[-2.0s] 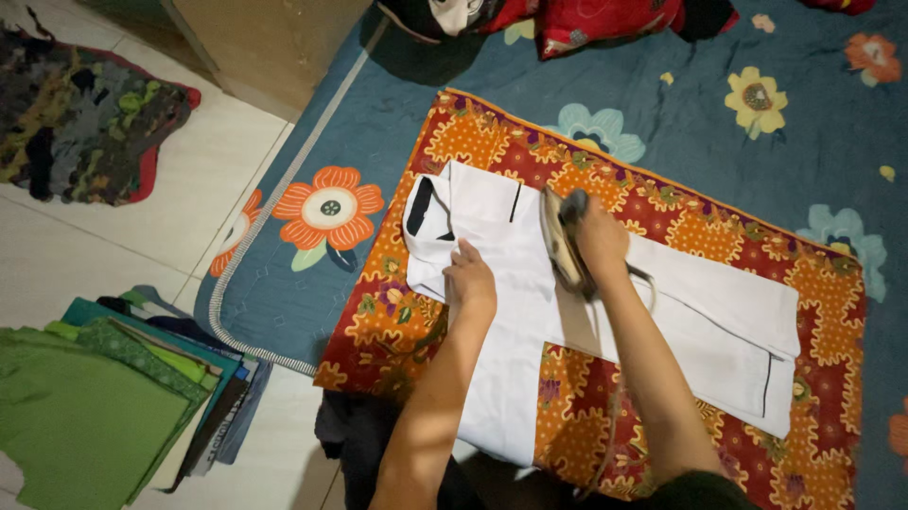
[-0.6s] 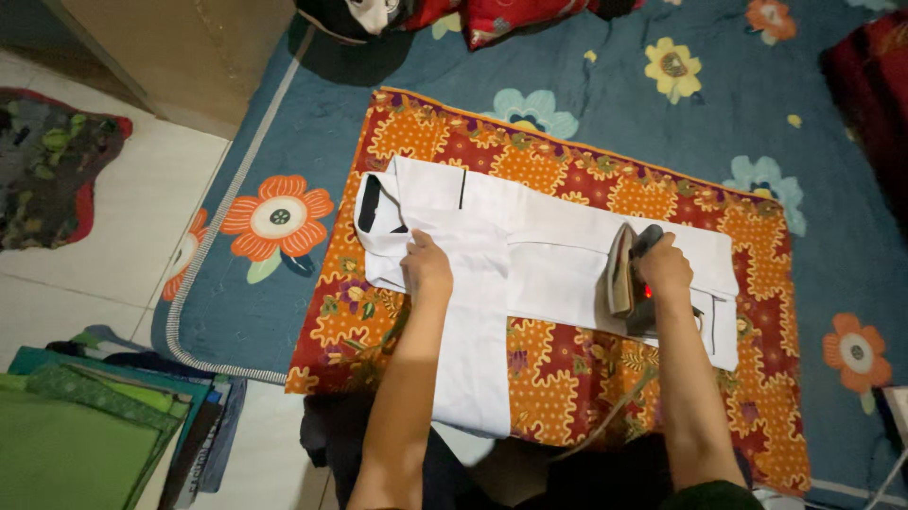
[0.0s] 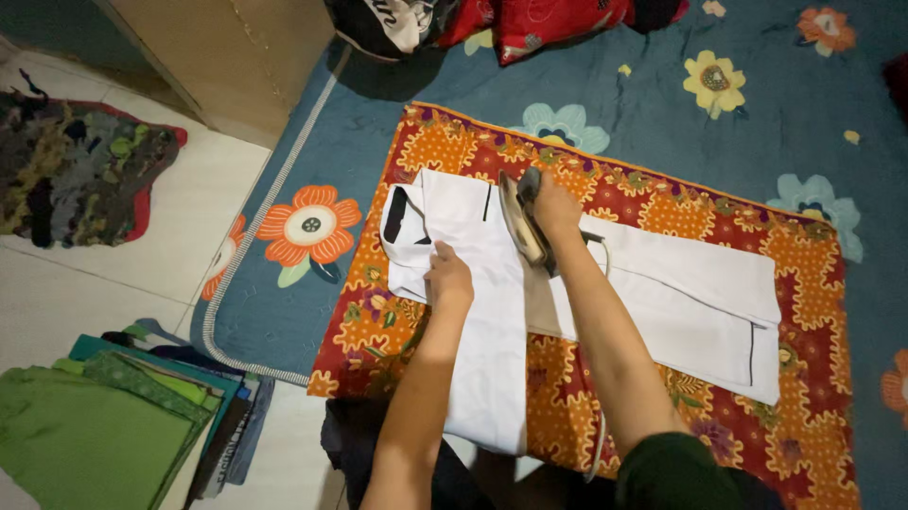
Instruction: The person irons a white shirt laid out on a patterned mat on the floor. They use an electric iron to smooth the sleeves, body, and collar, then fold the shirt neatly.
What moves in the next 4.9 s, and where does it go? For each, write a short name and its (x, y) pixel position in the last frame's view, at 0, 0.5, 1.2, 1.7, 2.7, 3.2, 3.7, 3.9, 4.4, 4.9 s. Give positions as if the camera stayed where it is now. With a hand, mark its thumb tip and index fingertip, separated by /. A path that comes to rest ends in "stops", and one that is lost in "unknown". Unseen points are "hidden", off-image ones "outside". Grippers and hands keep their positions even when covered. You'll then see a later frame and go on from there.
electric iron: (526, 221) (520, 227) (689, 303) (681, 300) (487, 252) (460, 258) (486, 288) (512, 321) (502, 323) (474, 296)
left hand: (458, 284)/(445, 256) (463, 275)/(474, 241) (459, 288)/(473, 243) (420, 324)/(419, 316) (455, 337)/(453, 327) (451, 338)/(444, 325) (442, 331)/(443, 323) (444, 334)/(445, 323) (456, 344)/(446, 328) (458, 348)/(450, 338)
right hand: (537, 197)/(547, 179) (530, 206)/(538, 190) (700, 287)/(731, 279) (683, 283)/(713, 270) (489, 232)/(504, 211) (460, 240)/(474, 212) (489, 275)/(501, 244) (519, 307)/(536, 278) (506, 313)/(516, 283) (488, 287)/(487, 264)

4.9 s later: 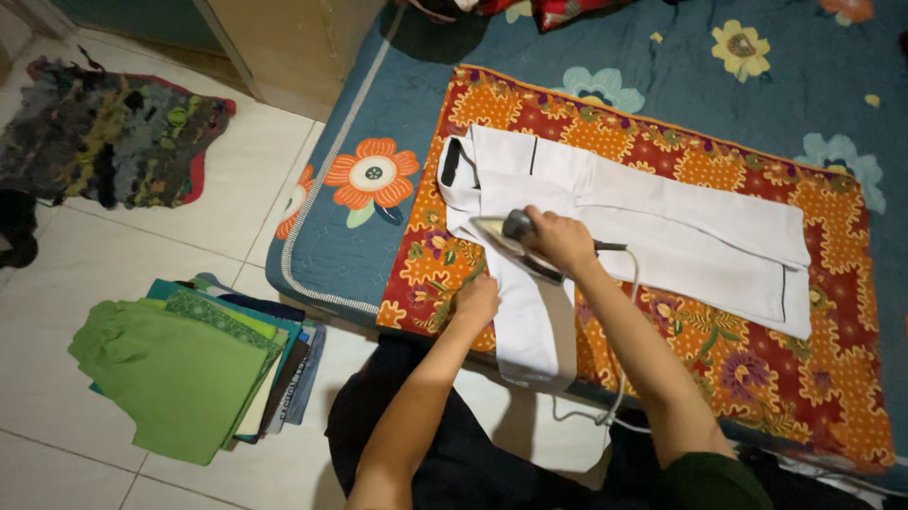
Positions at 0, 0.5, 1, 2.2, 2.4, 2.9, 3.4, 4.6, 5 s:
electric iron: (519, 245) (523, 256) (538, 282) (540, 300) (595, 325) (557, 258) (537, 286) (544, 330) (546, 289)
left hand: (500, 301)/(491, 293) (499, 301)/(492, 296) (492, 300)/(487, 297) (485, 305)/(480, 298) (485, 303)/(479, 293) (488, 298)/(473, 288) (498, 314)/(481, 298) (492, 340)/(488, 341) (498, 335)/(485, 333)
right hand: (532, 237)/(532, 216) (534, 243)/(543, 219) (549, 265)/(562, 243) (550, 293)/(555, 265) (594, 302)/(608, 282) (562, 243)/(582, 224) (537, 272)/(550, 250) (551, 323)/(550, 294) (545, 281)/(551, 251)

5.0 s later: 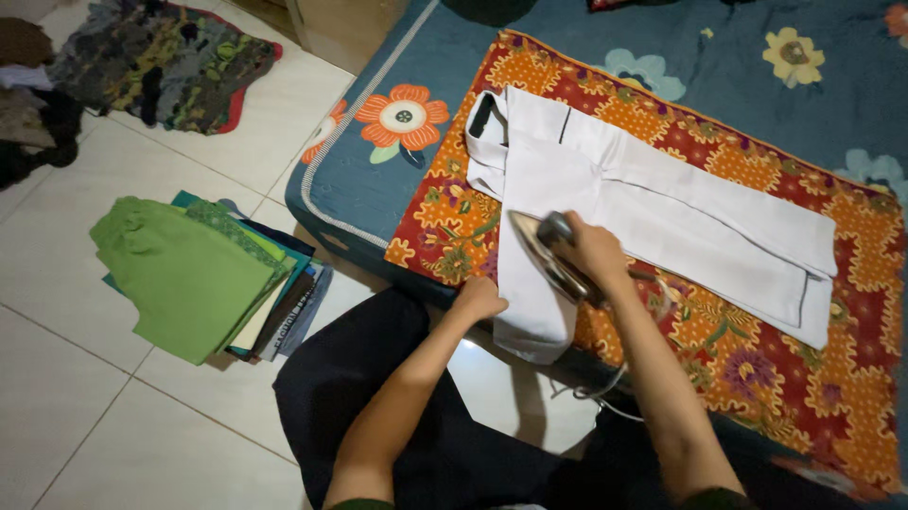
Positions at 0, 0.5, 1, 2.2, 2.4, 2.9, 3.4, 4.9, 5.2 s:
electric iron: (555, 255) (552, 257) (493, 193) (635, 306) (618, 307) (495, 246) (601, 310) (526, 295) (509, 253)
left hand: (501, 302)/(488, 300) (503, 294)/(494, 300) (501, 291)/(493, 294) (510, 235)/(490, 214) (493, 270)/(470, 241) (471, 282)/(458, 270) (486, 285)/(472, 274) (485, 295)/(470, 296) (483, 303)/(475, 301)
right hand: (555, 246)/(565, 219) (552, 248)/(560, 221) (502, 181)/(507, 159) (647, 294)/(665, 283) (623, 298)/(643, 271) (504, 233)/(514, 212) (605, 296)/(621, 273) (533, 291)/(546, 272) (521, 243)/(528, 222)

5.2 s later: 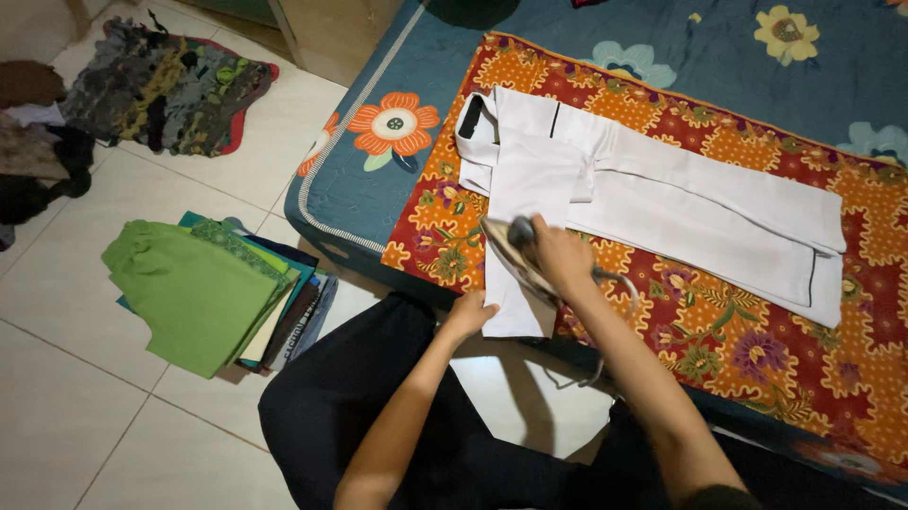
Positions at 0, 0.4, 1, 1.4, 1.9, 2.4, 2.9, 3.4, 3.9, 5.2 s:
electric iron: (519, 256) (532, 285) (525, 252) (551, 302) (515, 249) (608, 338) (532, 251) (569, 303) (523, 292) (661, 332)
left hand: (497, 308)/(488, 307) (499, 311)/(493, 309) (509, 327)/(502, 334) (506, 339)/(495, 339) (501, 339)/(486, 339) (518, 314)/(519, 310) (507, 319)/(502, 325) (510, 319)/(495, 316) (501, 336)/(484, 335) (517, 352)/(524, 358)
right hand: (531, 246)/(537, 224) (544, 278)/(550, 259) (536, 243)/(544, 218) (562, 304)/(571, 284) (522, 235)/(528, 214) (617, 316)/(624, 298) (542, 236)/(550, 214) (577, 299)/(585, 277) (531, 288)/(533, 270) (662, 318)/(689, 297)

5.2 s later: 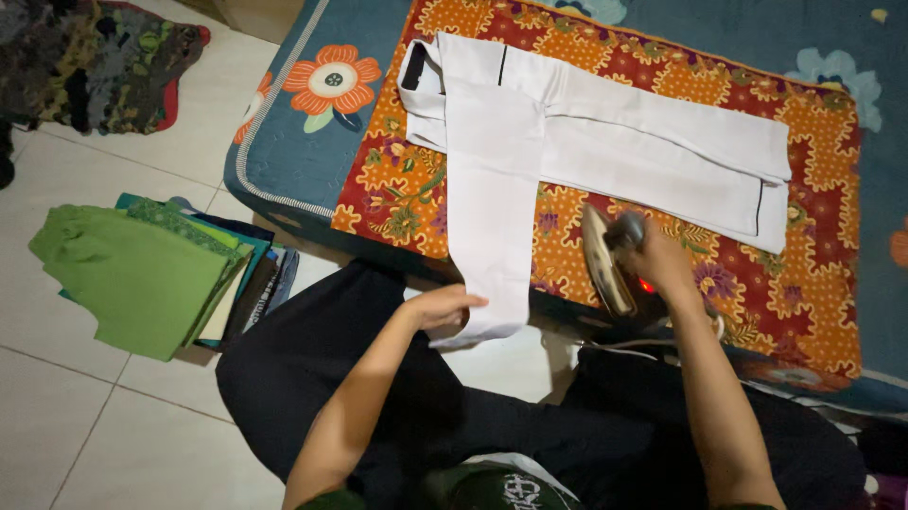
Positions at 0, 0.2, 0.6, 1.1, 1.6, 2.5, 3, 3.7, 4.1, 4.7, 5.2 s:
electric iron: (617, 264) (551, 230) (494, 235) (563, 233) (517, 146) (780, 257) (809, 262) stops
white shirt with black trim: (576, 144) (575, 147) (566, 147) (573, 138) (580, 124) (571, 130) (578, 136) (602, 117) (585, 125) (579, 131) (579, 131)
left hand: (484, 302)/(492, 308) (478, 281)/(498, 288) (483, 326)/(490, 312) (481, 279)/(442, 220) (468, 179)/(444, 156) (481, 193)/(481, 164) (434, 221)/(437, 179) (509, 80)/(508, 52) (458, 66)/(450, 52) (525, 131)/(528, 96) (521, 137)/(512, 106)
right hand: (618, 250)/(642, 227) (555, 222)/(575, 194) (502, 230)/(502, 209) (578, 225)/(586, 202) (536, 130)/(541, 116) (793, 247)/(820, 241) (700, 214)/(700, 188) (694, 127)/(696, 103) (758, 149)/(763, 135) (689, 178)/(701, 150) (749, 249)/(751, 254)

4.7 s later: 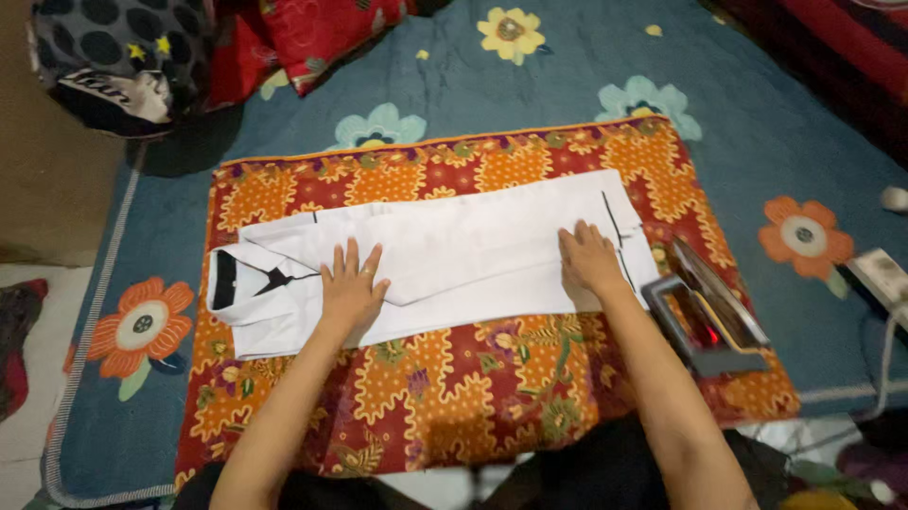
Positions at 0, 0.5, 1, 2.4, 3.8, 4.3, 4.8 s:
electric iron: (705, 315) (708, 310) (581, 245) (287, 276) (428, 259) (450, 273) (365, 273)
left hand: (386, 284)/(375, 248) (378, 302)/(358, 271) (368, 305)/(342, 279) (297, 297)/(289, 282) (356, 284)/(316, 262) (337, 285)/(313, 257) (353, 288)/(313, 260)
right hand: (565, 260)/(563, 232) (657, 298)/(662, 300) (585, 245)/(599, 207) (311, 244)/(320, 225) (453, 239)/(470, 220) (476, 253)/(487, 231) (393, 253)/(399, 237)

